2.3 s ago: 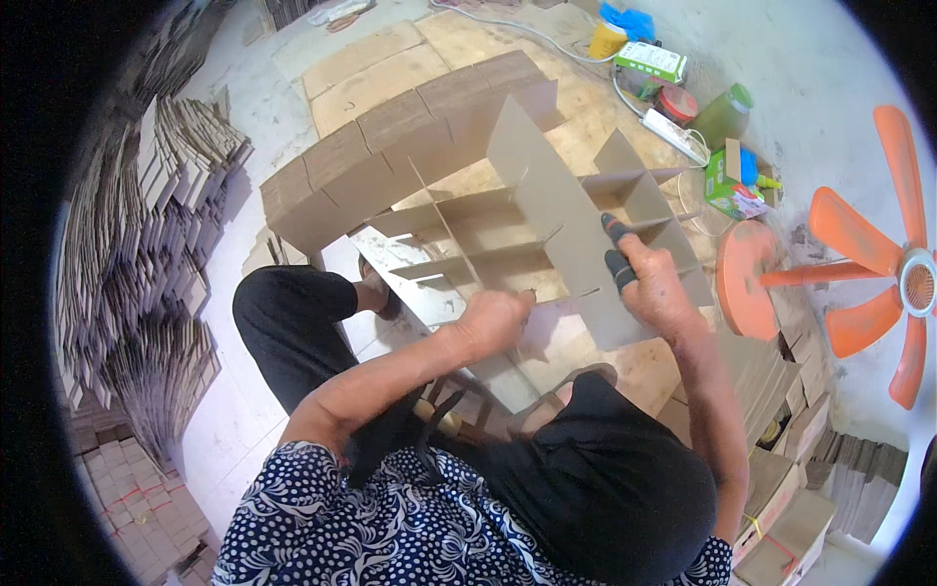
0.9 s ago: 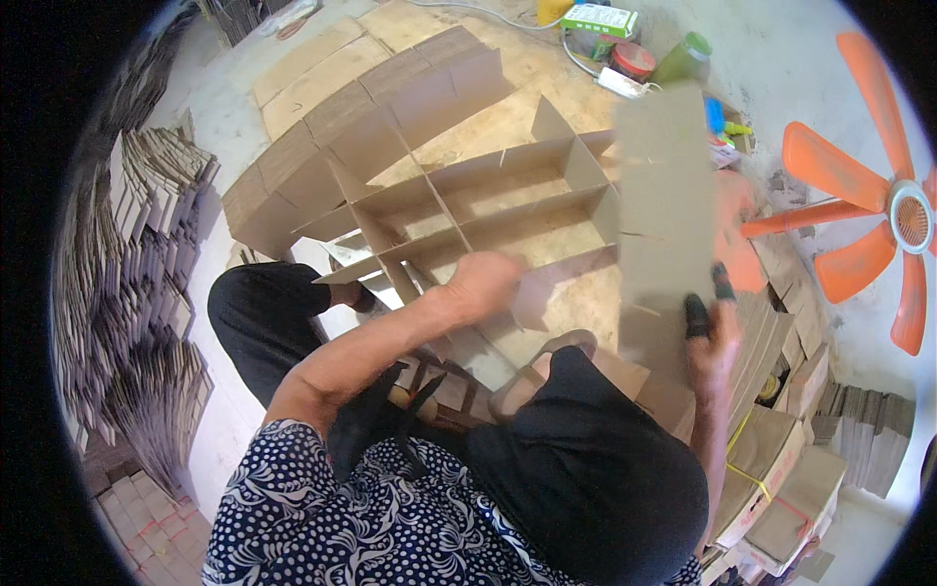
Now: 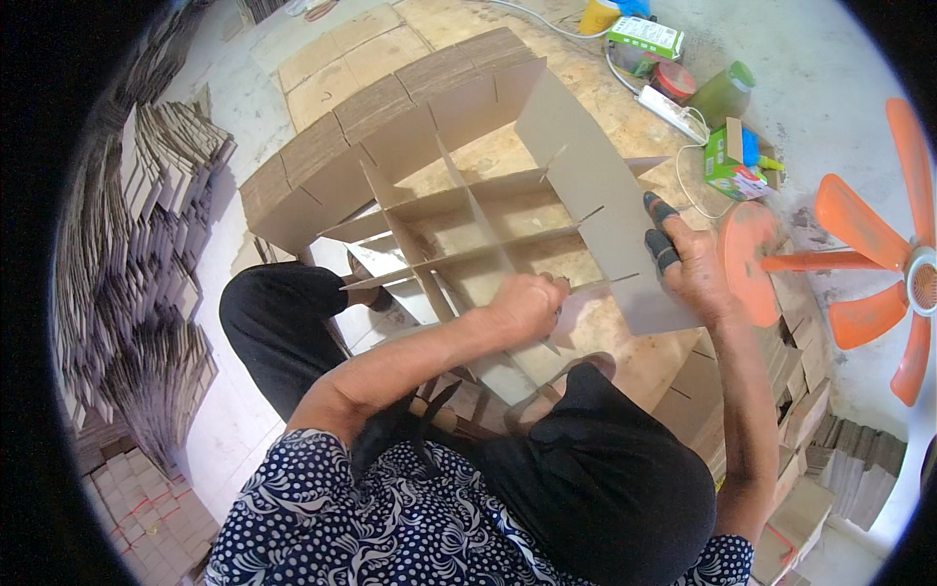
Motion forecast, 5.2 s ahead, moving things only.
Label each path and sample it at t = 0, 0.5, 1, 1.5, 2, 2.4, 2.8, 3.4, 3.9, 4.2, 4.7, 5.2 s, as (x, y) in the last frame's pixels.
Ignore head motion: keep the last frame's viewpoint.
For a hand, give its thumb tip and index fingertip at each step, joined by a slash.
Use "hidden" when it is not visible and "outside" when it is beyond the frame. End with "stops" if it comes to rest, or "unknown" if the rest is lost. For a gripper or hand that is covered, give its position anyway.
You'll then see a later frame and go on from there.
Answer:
cardboard divider grid: (498, 243) (511, 241) (512, 239) (511, 235) (520, 238) (527, 290) (497, 135) (258, 351) hidden hidden hidden hidden
short slotted cardboard strip: (603, 198) (588, 211) (579, 216) (575, 214) (564, 199) hidden hidden hidden hidden hidden hidden hidden
short slotted cardboard strip: hidden hidden hidden hidden hidden hidden hidden hidden (687, 146) (601, 52) (550, 47) (609, 84)
long slotted cardboard strip: hidden hidden hidden hidden hidden hidden hidden hidden (420, 134) (448, 117) (435, 147) (474, 182)
left hand: (548, 309)/(550, 300) (543, 308)/(545, 300) (547, 304)/(546, 297) (541, 301)/(544, 295) (410, 391)/(438, 352) (465, 292)/(497, 256) (363, 164)/(387, 142) (239, 365)/(232, 362) (409, 139)/(409, 119) (454, 99)/(455, 86) (485, 127)/(485, 123) (540, 167)/(547, 159)
right hand: (663, 240)/(653, 203) (638, 261)/(623, 232) (616, 258)/(605, 241) (613, 263)/(601, 241) (580, 216)/(576, 204) (657, 383)/(675, 371) (690, 445)/(698, 440) (706, 403)/(710, 398) (680, 250)/(697, 229) (614, 150)/(625, 121) (576, 152)/(588, 88) (621, 187)/(643, 140)

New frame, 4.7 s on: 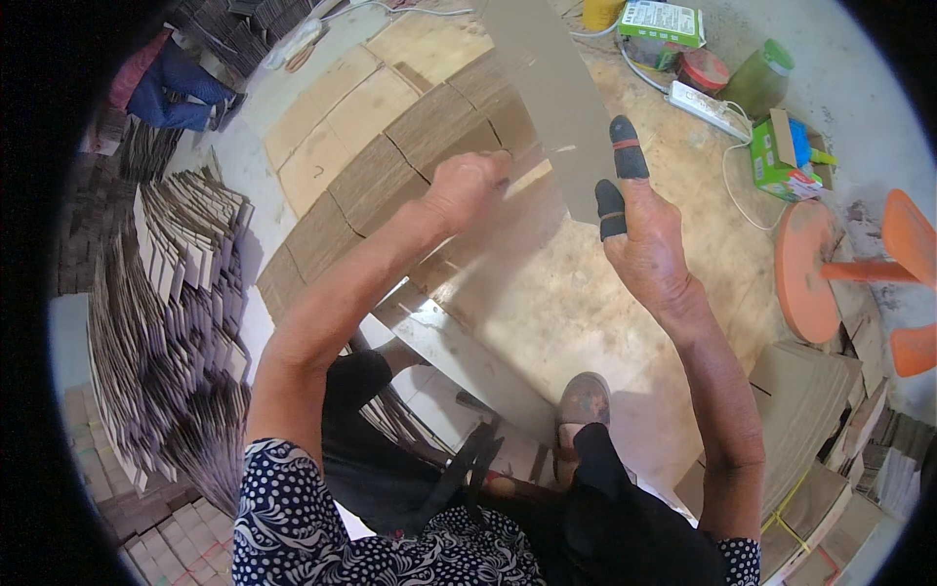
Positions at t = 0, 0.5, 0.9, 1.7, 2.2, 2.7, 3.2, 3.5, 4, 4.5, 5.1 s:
short slotted cardboard strip: (553, 81) (659, 127) (661, 174) (614, 152) (639, 160) (688, 209) (692, 233) (676, 238) (654, 249) (679, 261) (681, 243)
long slotted cardboard strip: (447, 220) (499, 259) (551, 291) (517, 283) (549, 336) (587, 360) (590, 367) (566, 371) (561, 379) (576, 383) (587, 379)
long slotted cardboard strip: hidden hidden hidden (430, 171) (428, 194) (495, 256) (538, 268) (570, 261) (548, 288) (562, 318) (582, 328)
long slotted cardboard strip: hidden hidden hidden hidden hidden hidden hidden hidden (413, 173) (450, 207) (502, 240)
left hand: (499, 185)/(499, 179) (573, 226)/(580, 213) (607, 256)/(612, 234) (449, 133)/(434, 127) (466, 151)/(469, 146) (576, 222)/(580, 216) (621, 244)/(624, 236) (631, 221)/(625, 200) (434, 139)/(417, 130) (492, 165)/(499, 156) (551, 221)/(556, 213)
right hand: (613, 218)/(616, 133) (671, 250)/(695, 194) (680, 267)/(688, 236) (648, 201)/(643, 159) (669, 290)/(671, 238) (690, 318)/(699, 291) (689, 330)/(701, 276) (682, 313)/(691, 267) (666, 292)/(674, 231) (685, 309)/(700, 247) (695, 299)/(705, 233)

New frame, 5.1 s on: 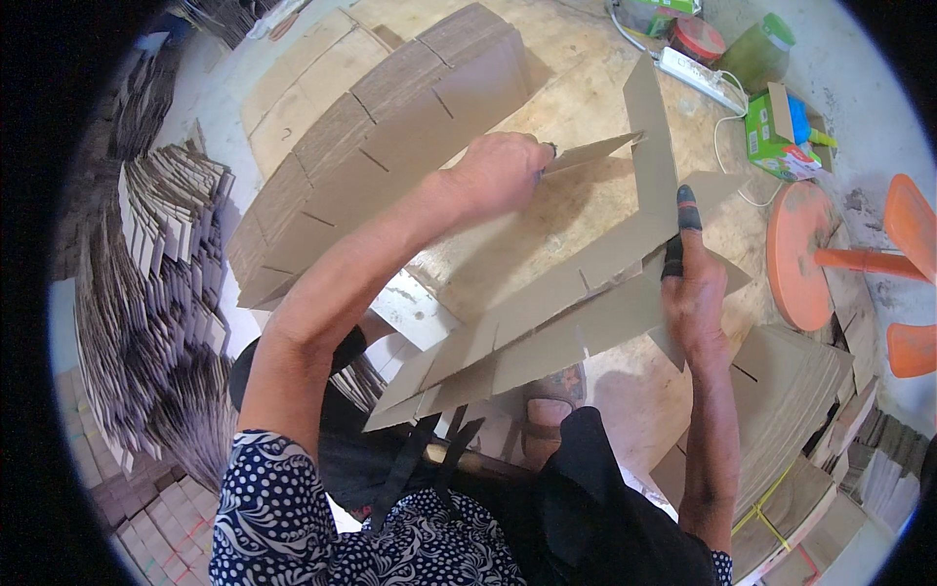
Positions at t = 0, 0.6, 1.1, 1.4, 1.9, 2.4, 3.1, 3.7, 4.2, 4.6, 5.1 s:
short slotted cardboard strip: (659, 198) (659, 197) (654, 206) (658, 192) (627, 185) (632, 204) (705, 141) (733, 178) stops
long slotted cardboard strip: (553, 349) (554, 348) (560, 349) (566, 347) (547, 334) (553, 351) (594, 299) (602, 316) (646, 339) (630, 338) (553, 391)
long slotted cardboard strip: (549, 293) (550, 293) (556, 308) (568, 308) (542, 290) (537, 311) (596, 264) (586, 314) stops
long slotted cardboard strip: (468, 198) (497, 218) (495, 195) (510, 169) (465, 174) (476, 193) (553, 152) (483, 205) stops
short slotted cardboard strip: hidden hidden hidden hidden hidden hidden hidden (751, 421) (773, 408) (783, 369) (600, 282)
left hand: (520, 177)/(527, 170) (550, 213)/(550, 205) (570, 172)/(567, 163) (597, 142)/(592, 138) (581, 146)/(580, 141) (582, 165)/(586, 154) (508, 228)/(531, 192) (467, 399)/(477, 376) (524, 355)/(534, 342) (504, 390)/(514, 375) (516, 376)/(519, 372)
right hand: (677, 268)/(690, 195) (679, 268)/(690, 199) (675, 285)/(676, 219) (676, 268)/(681, 201) (650, 254)/(649, 188) (654, 275)/(656, 207) (723, 175)/(718, 157) (735, 457)/(757, 442) (730, 467)/(763, 459) (748, 451)/(789, 441) (666, 365)/(688, 310)

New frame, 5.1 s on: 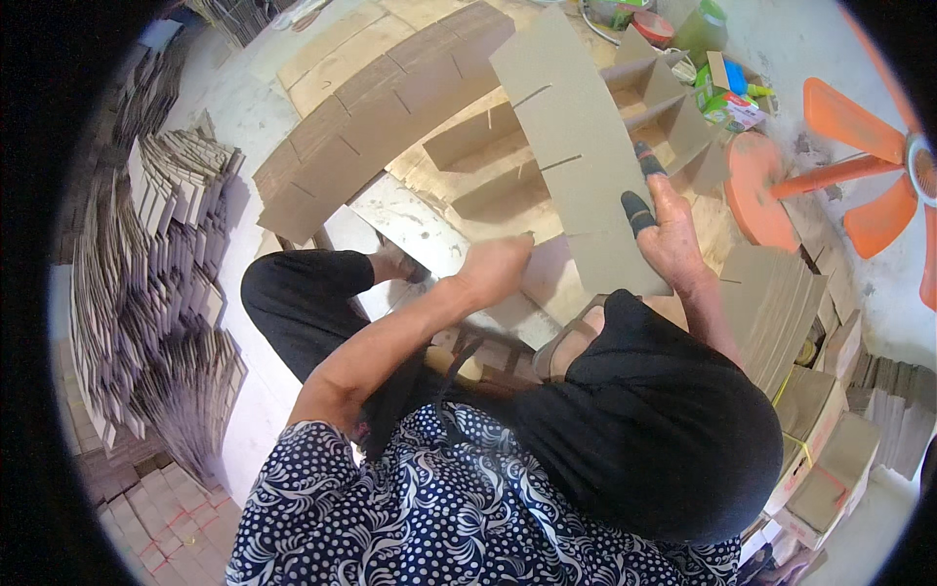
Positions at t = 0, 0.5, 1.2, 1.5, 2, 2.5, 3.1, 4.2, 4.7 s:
long slotted cardboard strip: (549, 256) (552, 251) (547, 238) (600, 182) (600, 182) (600, 182) (600, 182) (574, 235) (536, 243)
long slotted cardboard strip: (527, 188) (527, 188) (527, 188) (515, 184) (503, 197) stops
long slotted cardboard strip: (498, 129) (498, 129) (498, 129) (498, 129) (498, 129) (545, 105) (540, 104) (457, 154) (457, 154)
short slotted cardboard strip: (578, 154) (569, 154) (543, 148) (547, 156) (535, 162) (520, 149) (506, 155) (445, 213) (445, 213)
short slotted cardboard strip: hidden hidden hidden hidden hidden hidden hidden (720, 161) (653, 121)
short slotted cardboard strip: hidden hidden hidden hidden hidden hidden hidden (659, 160) (638, 241)
left hand: (516, 258)/(518, 254) (523, 258)/(528, 250) (518, 256)/(523, 242) (502, 188)/(500, 170) (487, 158)/(487, 120) (454, 144)/(455, 139) (458, 143)/(462, 133) (500, 264)/(504, 250) outside
right hand: (638, 207)/(643, 153) (624, 207)/(625, 145) (598, 206)/(589, 138) (599, 226)/(593, 159) (584, 239)/(576, 203) (575, 231)/(566, 185) (542, 217)/(537, 201) (747, 236)/(748, 241) (698, 162)/(700, 165)

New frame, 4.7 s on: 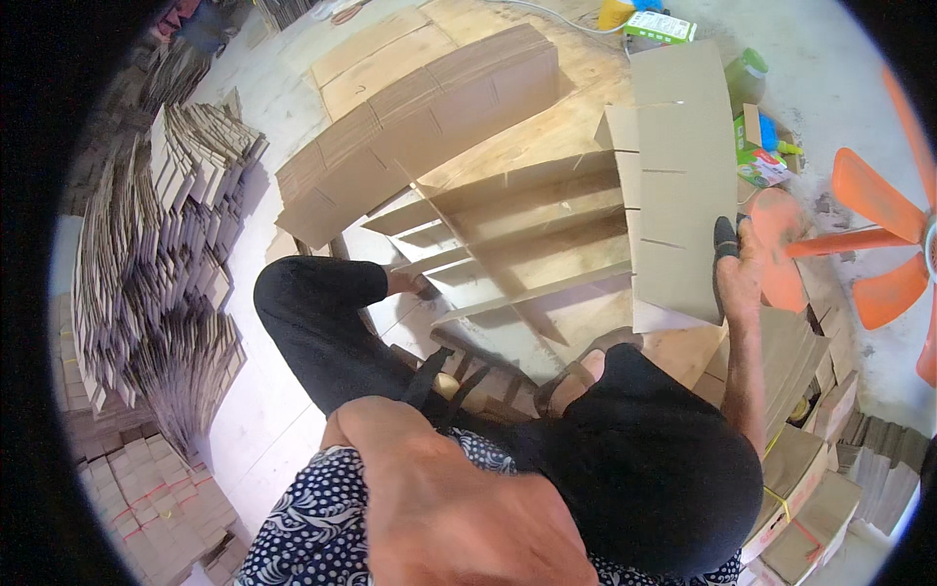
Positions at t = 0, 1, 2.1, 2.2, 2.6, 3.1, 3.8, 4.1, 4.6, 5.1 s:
short slotted cardboard strip: (685, 179) (610, 119) (630, 142) (629, 154) (597, 180) (576, 199) (572, 198) (553, 204) (539, 225) (528, 229)
short slotted cardboard strip: (630, 212) (630, 212) (630, 212) (630, 212) (630, 212) (630, 212) (630, 212) (630, 212) (630, 212) (660, 221)
left hand: outside outside outside outside (529, 302)/(528, 274) (521, 310)/(524, 300) (520, 320)/(522, 305) (517, 319)/(519, 303) (505, 309)/(508, 291) (599, 285)/(605, 272)
right hand: (723, 227)/(724, 229) (671, 196)/(674, 187) (677, 216)/(684, 197) (680, 223)/(686, 193) (663, 240)/(657, 177) (638, 244)/(624, 211) (633, 246)/(612, 200) (607, 249)/(593, 217) (596, 272)/(590, 259) (694, 254)/(706, 229)

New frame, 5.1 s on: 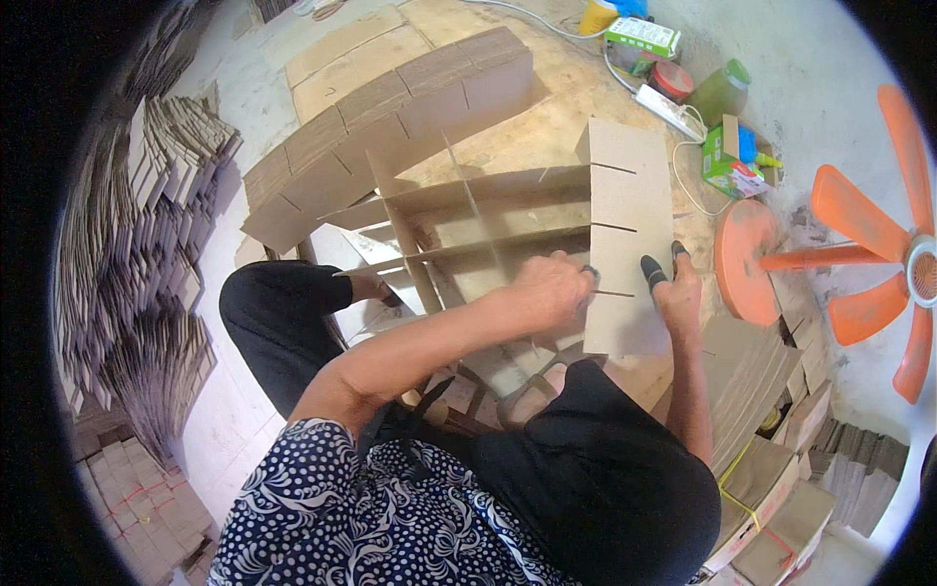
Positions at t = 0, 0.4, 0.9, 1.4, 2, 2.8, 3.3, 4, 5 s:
short slotted cardboard strip: (584, 146) (584, 146) (584, 146) (584, 146) (584, 146) (637, 226) hidden hidden hidden
long slotted cardboard strip: (534, 300) (564, 299) (572, 299) (573, 299) (567, 299) (549, 294) hidden hidden hidden
long slotted cardboard strip: (512, 243) (512, 243) (512, 243) (512, 243) (512, 243) (538, 244) hidden hidden hidden
long slotted cardboard strip: (490, 188) (490, 188) (490, 188) (490, 188) (490, 188) (514, 194) hidden hidden hidden
short slotted cardboard strip: (416, 256) (416, 256) (416, 256) (416, 256) (416, 256) (428, 234) hidden hidden hidden
short slotted cardboard strip: (631, 234) (690, 236) (607, 213) (578, 211) (594, 216) (576, 234) hidden hidden hidden
short slotted cardboard strip: hidden hidden hidden hidden hidden hidden (719, 402) (732, 322) (569, 76)
left hand: (564, 301)/(571, 288) (535, 316)/(543, 296) (541, 314)/(546, 302) (548, 309)/(551, 302) (542, 309)/(544, 302) (414, 368)/(430, 333) (410, 241)/(419, 233) (235, 347)/(224, 333) (476, 129)/(473, 123)
right hand: (664, 269)/(678, 244) (726, 265)/(733, 246) (652, 237)/(643, 202) (614, 273)/(609, 256) (615, 269)/(611, 255) (548, 247)/(547, 238) (669, 435)/(692, 427) (704, 402)/(721, 391) (586, 143)/(605, 91)

